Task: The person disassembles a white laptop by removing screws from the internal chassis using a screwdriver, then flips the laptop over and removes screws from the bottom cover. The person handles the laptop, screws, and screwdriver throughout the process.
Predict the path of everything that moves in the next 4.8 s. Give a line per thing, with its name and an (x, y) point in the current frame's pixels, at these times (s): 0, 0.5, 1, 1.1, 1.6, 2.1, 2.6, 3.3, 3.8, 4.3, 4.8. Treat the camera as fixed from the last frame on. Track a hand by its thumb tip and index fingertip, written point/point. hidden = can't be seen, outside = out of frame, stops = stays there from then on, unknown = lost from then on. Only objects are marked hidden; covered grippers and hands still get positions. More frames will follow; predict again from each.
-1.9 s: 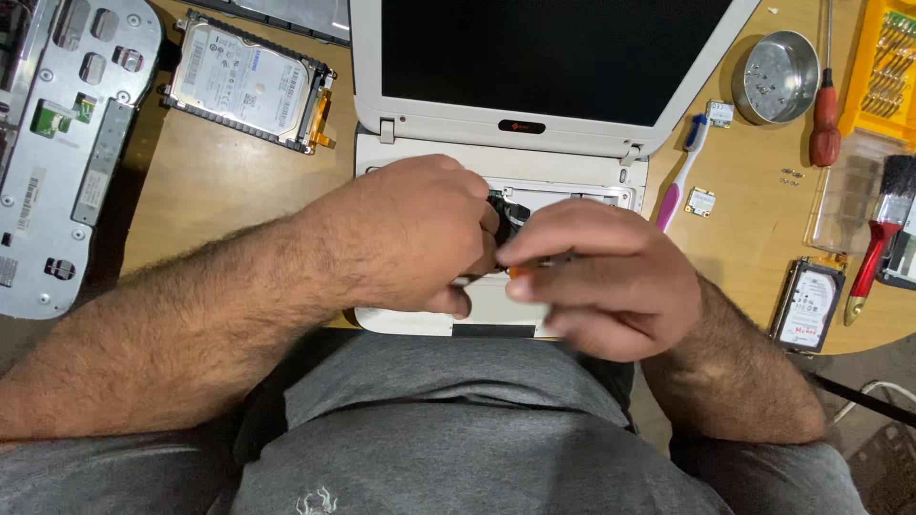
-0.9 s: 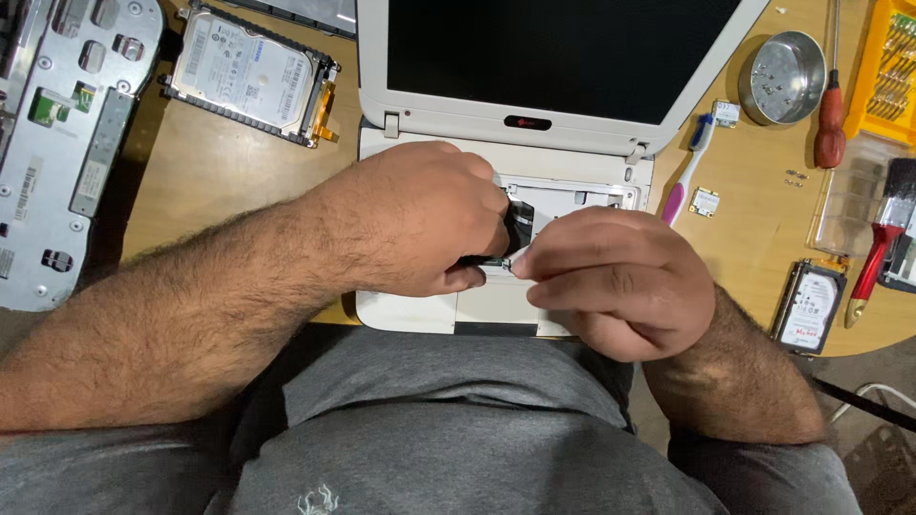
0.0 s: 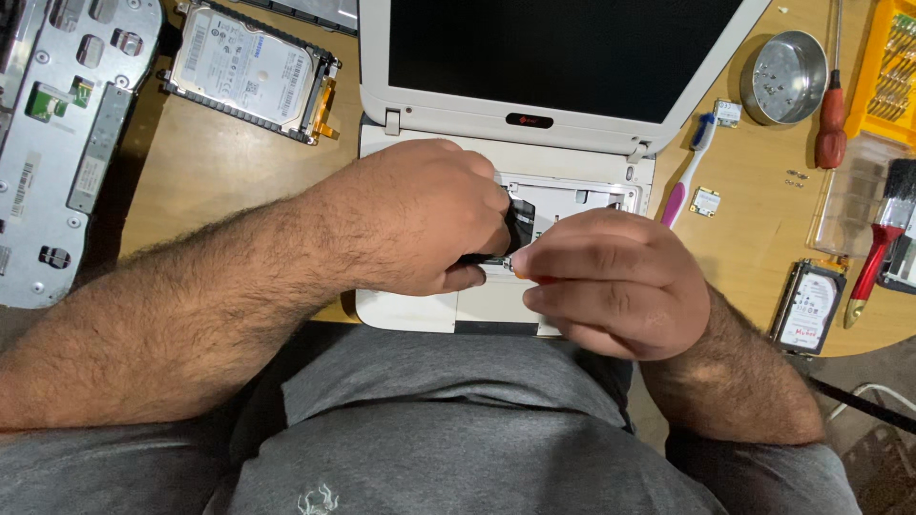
right hand: (546, 309)/(531, 295) (544, 314)/(536, 300) (550, 316)/(529, 303) (556, 318)/(530, 306) (538, 304)/(535, 308) (554, 312)/(544, 296) (582, 309)/(531, 303) (585, 291)/(533, 287) (528, 327)/(521, 293) (541, 281)/(522, 283) (545, 280)/(521, 289)

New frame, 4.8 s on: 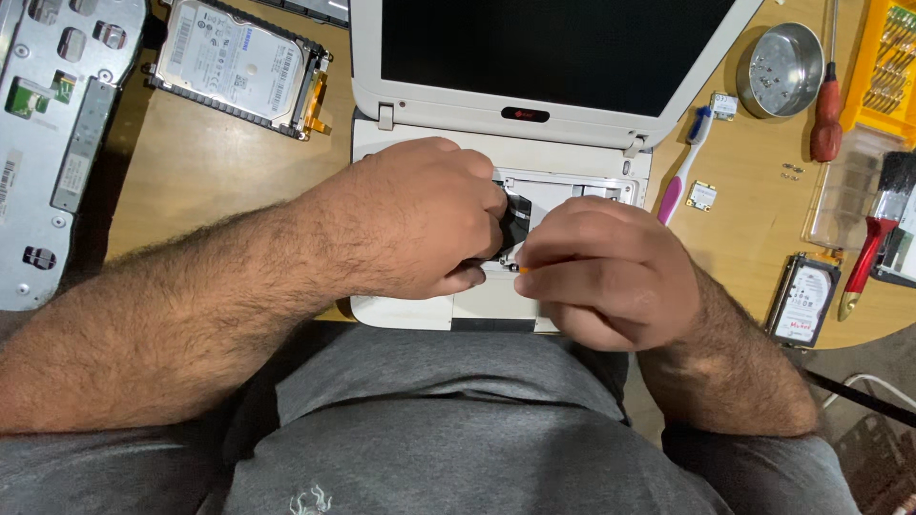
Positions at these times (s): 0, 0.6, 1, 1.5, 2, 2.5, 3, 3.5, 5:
red and orange precision screwdriver: (524, 267) (717, 236) (725, 284) (742, 281) (797, 202) (706, 193) (698, 184) (722, 181) (709, 189)
left hand: (481, 275)/(448, 255) (477, 285)/(480, 257) (486, 283)/(471, 266) (488, 283)/(478, 252) (476, 289)/(474, 256) (481, 286)/(468, 259) (488, 282)/(475, 258) (495, 281)/(473, 263) (677, 222)/(740, 160)
right hand: (545, 277)/(520, 287) (680, 250)/(809, 236) (731, 309)/(773, 288) (730, 304)/(787, 293) (772, 239)/(859, 205) (682, 218)/(744, 197) (726, 201)/(718, 173) (717, 204)/(725, 197) (708, 198)/(727, 191)

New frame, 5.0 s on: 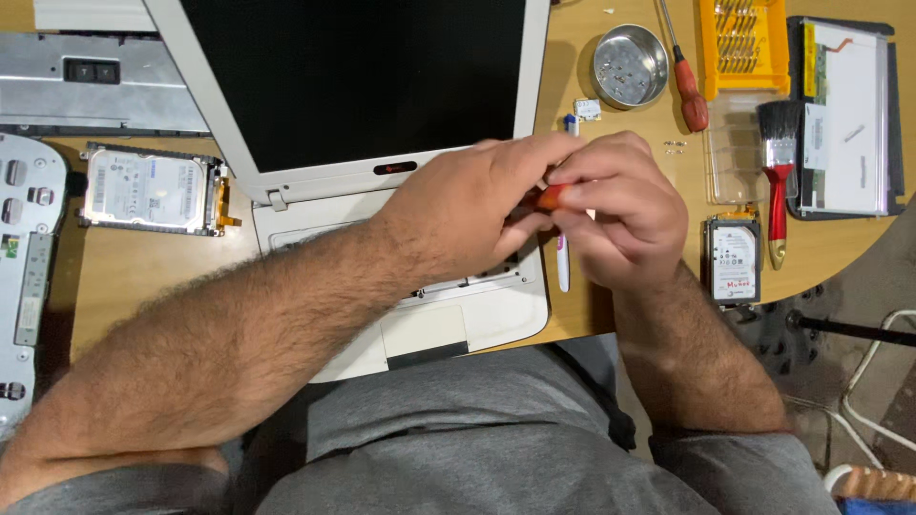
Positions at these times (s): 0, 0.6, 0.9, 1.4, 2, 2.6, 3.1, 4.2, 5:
red and orange precision screwdriver: (551, 197) (556, 198) (544, 204) (558, 193) (544, 206) (546, 196) (542, 190) (514, 244) hidden
left hand: (549, 229)/(573, 166) (545, 216)/(582, 141) (551, 230)/(569, 139) (511, 187)/(557, 120) (416, 287)/(409, 292) (417, 281)/(415, 278) (418, 282)/(420, 277) (446, 270)/(444, 267) (444, 287)/(441, 292)
right hand: (556, 205)/(563, 196) (575, 208)/(570, 186) (540, 215)/(551, 192) (581, 199)/(569, 171) (536, 238)/(546, 193) (579, 199)/(557, 175) (545, 192)/(552, 174) (533, 252)/(567, 233) (445, 280)/(442, 269)

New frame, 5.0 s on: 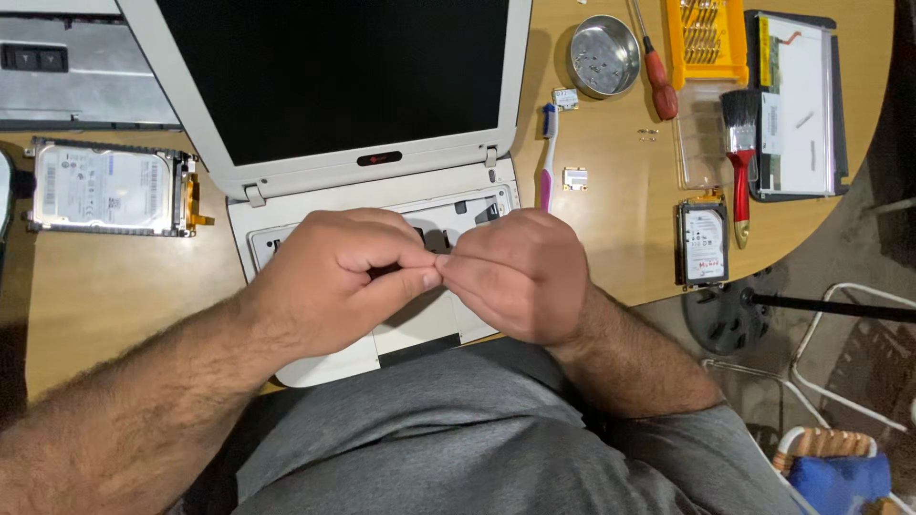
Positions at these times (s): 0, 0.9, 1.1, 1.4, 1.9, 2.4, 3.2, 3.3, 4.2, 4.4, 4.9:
red and orange precision screwdriver: hidden hidden hidden hidden hidden hidden hidden hidden (765, 180) (756, 176) (758, 219)
left hand: (442, 278)/(439, 283) (404, 246)/(409, 230) (410, 253)/(411, 241) (414, 261)/(414, 248) (369, 213)/(372, 208) (133, 154)/(157, 142) (321, 296)/(314, 296) (323, 301)/(320, 291) (321, 299)/(315, 304) (323, 299)/(317, 305) (243, 274)/(250, 281)
right hand: (441, 271)/(439, 260) (525, 185)/(519, 192) (591, 152)/(592, 185) (609, 148)/(604, 148) (544, 140)/(547, 141) (423, 201)/(431, 210) (396, 271)/(414, 259) (404, 270)/(415, 253) (742, 175)/(737, 175) (738, 171)/(736, 177) (712, 228)/(699, 193)

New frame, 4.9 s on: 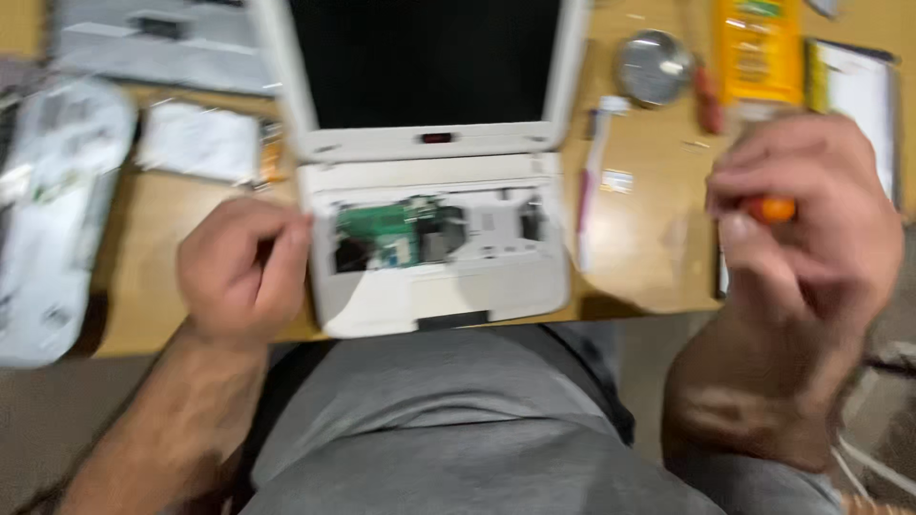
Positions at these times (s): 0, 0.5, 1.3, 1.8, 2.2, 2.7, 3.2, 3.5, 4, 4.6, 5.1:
red and orange precision screwdriver: (769, 209) (339, 167) (343, 168) (335, 170) (337, 171) (445, 128) (686, 166) (643, 128) (485, 211) (443, 239) (443, 242)
left hand: (298, 220)/(302, 230) (289, 240)/(281, 167) (310, 246)/(301, 198) (313, 250)/(304, 206) (307, 249)/(303, 206) (310, 250)/(311, 220) (300, 241)/(300, 219) (313, 234)/(302, 220) (316, 226)/(298, 223) (313, 235)/(307, 221) (312, 233)/(306, 221)
right hand: (725, 214)/(716, 184) (323, 182)/(306, 126) (354, 182)/(346, 142) (350, 196)/(345, 156) (362, 186)/(352, 151) (473, 101)/(463, 97) (730, 141)/(716, 181) (680, 98)/(644, 128) (516, 235)/(507, 234) (464, 256)/(457, 244) (459, 254)/(453, 248)

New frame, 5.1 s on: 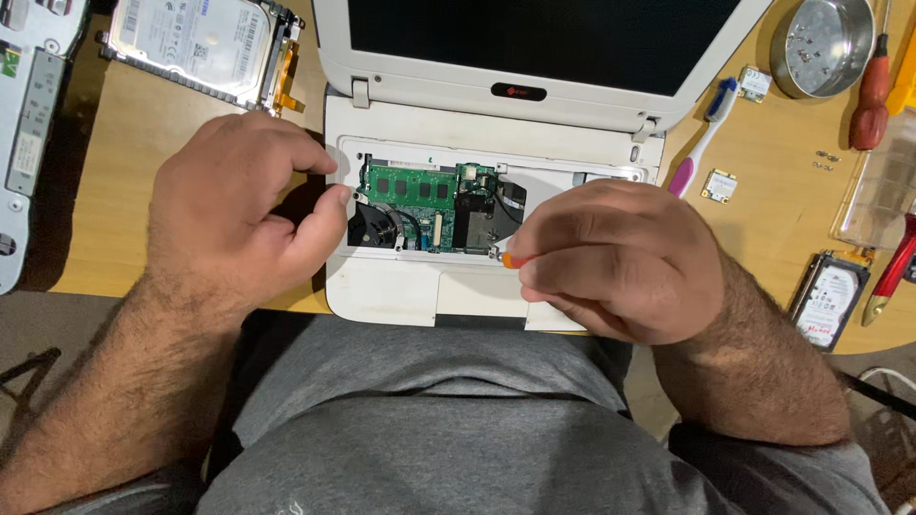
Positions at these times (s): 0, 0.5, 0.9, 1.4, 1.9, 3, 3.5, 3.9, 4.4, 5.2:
red and orange precision screwdriver: (512, 260) (508, 258) (535, 192) (532, 187) (536, 164) hidden hidden outside outside hidden
left hand: (337, 190)/(331, 171) (336, 194)/(335, 173) (337, 191)/(331, 169) (447, 282)/(460, 261) (474, 249)/(475, 255) (539, 214)/(543, 219) (535, 236)/(545, 231) (513, 238)/(526, 243) (487, 224)/(497, 187) (486, 335)/(521, 253)
right hand: (529, 280)/(527, 276) (527, 270)/(522, 270) (527, 189)/(526, 149) (514, 201)/(521, 127) (531, 192)/(525, 115) (535, 242)/(530, 222) (589, 233)/(571, 220) outside outside (612, 321)/(631, 279)

